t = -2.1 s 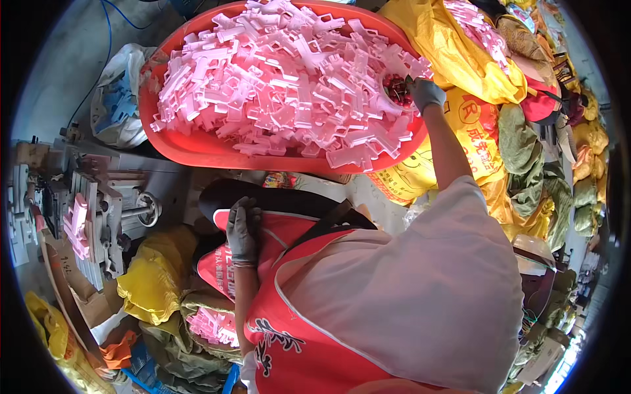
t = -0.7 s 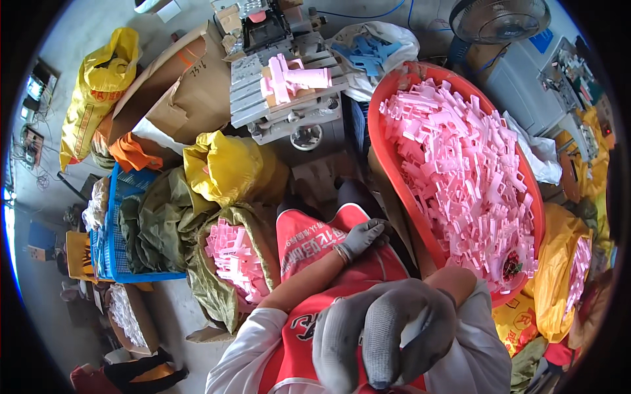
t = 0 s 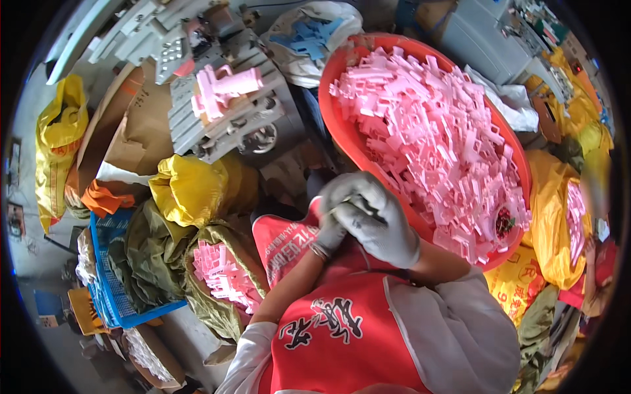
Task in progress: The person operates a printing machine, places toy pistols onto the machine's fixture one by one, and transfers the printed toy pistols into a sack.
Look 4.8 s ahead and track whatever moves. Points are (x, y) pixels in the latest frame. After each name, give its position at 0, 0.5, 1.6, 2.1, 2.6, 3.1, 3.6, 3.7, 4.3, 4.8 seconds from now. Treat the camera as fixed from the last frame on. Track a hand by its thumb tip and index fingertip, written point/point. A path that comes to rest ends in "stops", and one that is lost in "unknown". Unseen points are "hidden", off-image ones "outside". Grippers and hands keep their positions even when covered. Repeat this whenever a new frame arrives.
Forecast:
left hand: (351, 211)/(353, 205) (275, 200)/(272, 193) unknown
right hand: (339, 211)/(334, 203) (404, 146)/(399, 144) unknown

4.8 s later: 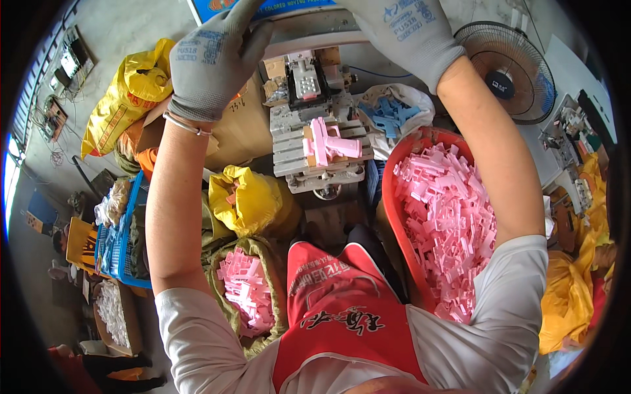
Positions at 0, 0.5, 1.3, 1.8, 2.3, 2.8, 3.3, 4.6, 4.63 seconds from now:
right hand: outside outside (358, 3)/outside (360, 3)/outside (360, 2)/outside (361, 3)/outside (357, 1)/outside (354, 11)/outside (354, 11)/outside

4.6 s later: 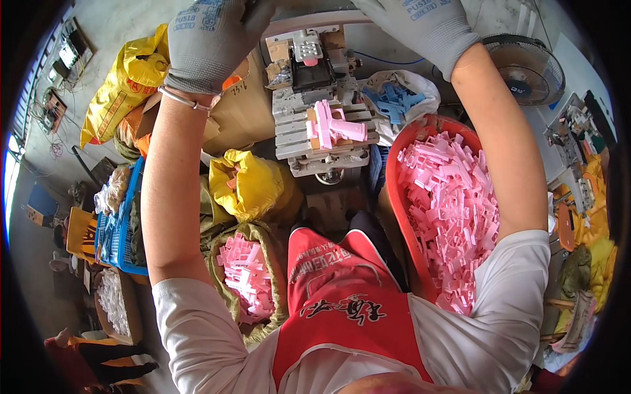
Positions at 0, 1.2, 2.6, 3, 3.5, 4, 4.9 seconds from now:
left hand: outside outside (280, 169)/(278, 151) (314, 258)/(314, 254) (304, 255)/(304, 253) (300, 254)/(298, 252) (305, 254)/(303, 253)
right hand: outside outside outside outside (402, 96)/(393, 64) (462, 235)/(470, 226) (468, 248)/(475, 243)

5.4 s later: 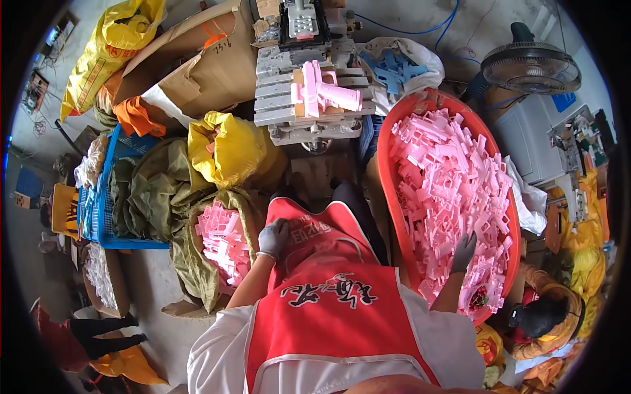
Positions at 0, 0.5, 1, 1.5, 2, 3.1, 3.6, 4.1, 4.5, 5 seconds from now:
pink toy pistol: (321, 91) (321, 91) (321, 91) (321, 91) (323, 94) (222, 236) hidden hidden hidden hidden
pink toy pistol: hidden (454, 199) (437, 192) (425, 188) (412, 191) (323, 92) stops
left hand: (286, 224)/(284, 222) (286, 228)/(284, 226) (290, 234)/(289, 230) (268, 188)/(267, 177) (295, 109)/(292, 83) (218, 255)/(211, 248) (243, 229)/(242, 222) (256, 226)/(256, 219) (256, 222)/(256, 214) (259, 132)/(258, 116)
right hand: (464, 234)/(472, 230) (457, 211)/(454, 204) (445, 203)/(444, 197) (426, 205)/(428, 196) (417, 211)/(421, 196) (370, 112)/(368, 85) (443, 220)/(445, 213) (431, 195)/(436, 178) (454, 220)/(459, 210) (460, 219)/(466, 208)

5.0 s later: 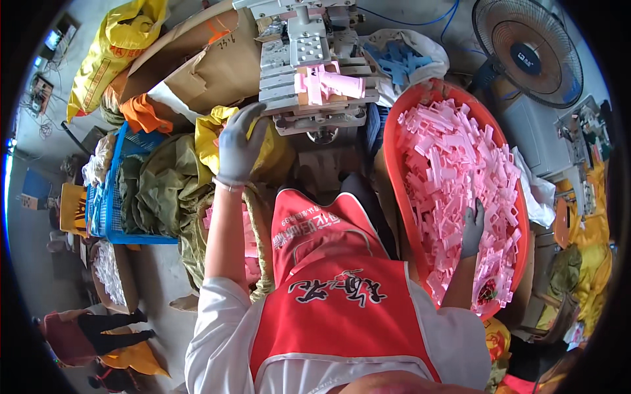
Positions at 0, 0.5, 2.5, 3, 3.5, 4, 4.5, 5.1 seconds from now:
pink toy pistol: (467, 193) (437, 130) (325, 81) (325, 81) (325, 78) (223, 191) hidden hidden
pink toy pistol: hidden hidden (469, 220) (460, 214) (452, 150) (330, 75) (330, 79) (330, 83)
left hand: (263, 122)/(262, 107) (295, 92)/(291, 75) (269, 211)/(269, 204) (261, 136)/(261, 124) (299, 90)/(296, 74) (214, 212)/(208, 205) (258, 212)/(257, 204) (261, 214)/(260, 208)
right hand: (468, 209)/(474, 199) (443, 163)/(446, 145) (468, 219)/(471, 212) (476, 226)/(479, 214) (468, 176)/(467, 163) (360, 84)/(352, 71) (355, 89)/(355, 68) (453, 195)/(451, 187)

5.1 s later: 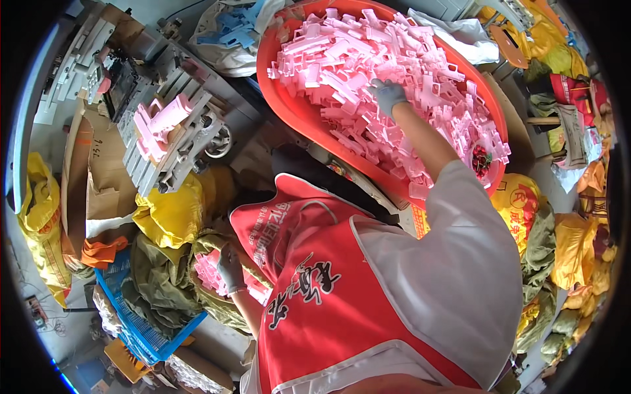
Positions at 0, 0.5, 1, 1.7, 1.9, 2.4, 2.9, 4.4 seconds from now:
pink toy pistol: (158, 125) (158, 125) (158, 125) (156, 127) (153, 126) (168, 243) (219, 270) hidden
pink toy pistol: hidden (382, 104) (389, 117) (380, 92) (358, 67) (152, 126) (154, 134) (154, 134)
left hand: (231, 249)/(228, 244) (233, 251)/(231, 243) (214, 232)/(208, 223) (153, 148)/(141, 135) (154, 151)/(144, 139) (180, 262)/(172, 259) (225, 286)/(221, 283) (167, 225)/(162, 216)
right hand: (379, 95)/(370, 90) (392, 115)/(390, 95) (407, 119)/(395, 100) (397, 103)/(391, 87) (379, 84)/(371, 67) (179, 103)/(167, 95) (217, 82)/(207, 67) (391, 108)/(384, 92)

